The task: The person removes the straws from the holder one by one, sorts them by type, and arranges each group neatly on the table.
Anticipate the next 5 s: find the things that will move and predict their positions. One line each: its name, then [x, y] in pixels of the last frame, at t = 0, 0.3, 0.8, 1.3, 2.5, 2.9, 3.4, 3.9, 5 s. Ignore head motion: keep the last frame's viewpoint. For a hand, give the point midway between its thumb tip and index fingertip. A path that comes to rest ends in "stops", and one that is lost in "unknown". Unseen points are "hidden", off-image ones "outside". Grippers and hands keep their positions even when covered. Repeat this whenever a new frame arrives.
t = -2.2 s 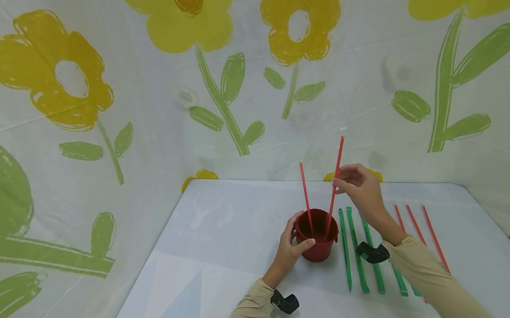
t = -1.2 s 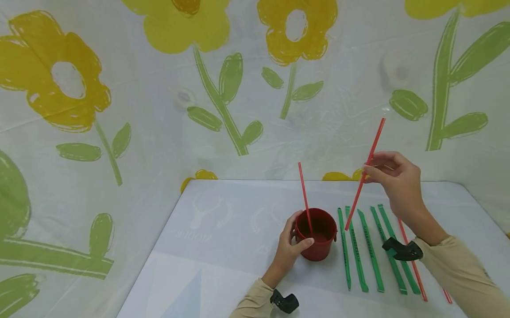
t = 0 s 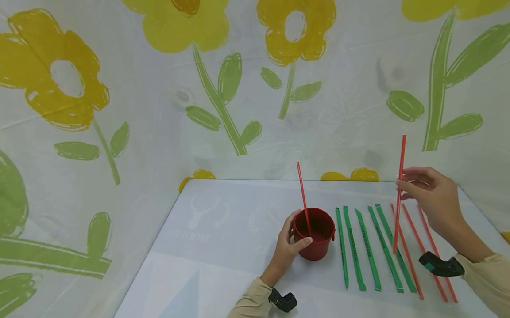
red plastic straw: hidden [406, 201] [427, 214] [439, 223] [451, 243] [455, 248] [452, 249] [461, 251] [461, 251]
right hand: [400, 177] [411, 185] [425, 193] [438, 202] [450, 224] [454, 234] [449, 229] [428, 206] [374, 192]

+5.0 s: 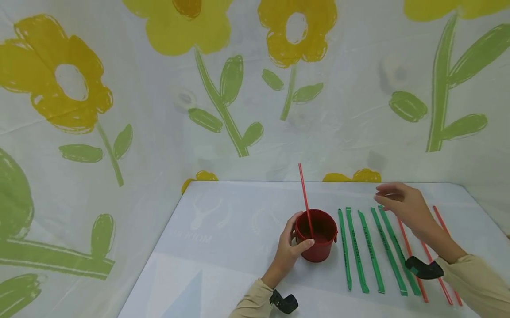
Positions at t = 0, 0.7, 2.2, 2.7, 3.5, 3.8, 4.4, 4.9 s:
red plastic straw: [307, 206] [307, 206] [308, 205] [313, 198] [329, 186] [337, 180] [358, 170] [372, 177]
right hand: [376, 193] [333, 189] [304, 197] [309, 189] [329, 174] [338, 165] [360, 157] [374, 161]

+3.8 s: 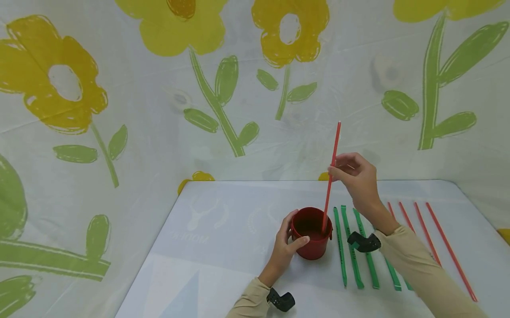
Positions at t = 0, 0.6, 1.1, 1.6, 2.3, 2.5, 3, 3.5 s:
red plastic straw: [331, 178] [351, 168] [365, 174] [376, 183] [400, 199] [406, 203] [426, 214] [443, 219]
right hand: [332, 163] [353, 155] [367, 159] [376, 167] [397, 181] [403, 184] [419, 189] [438, 197]

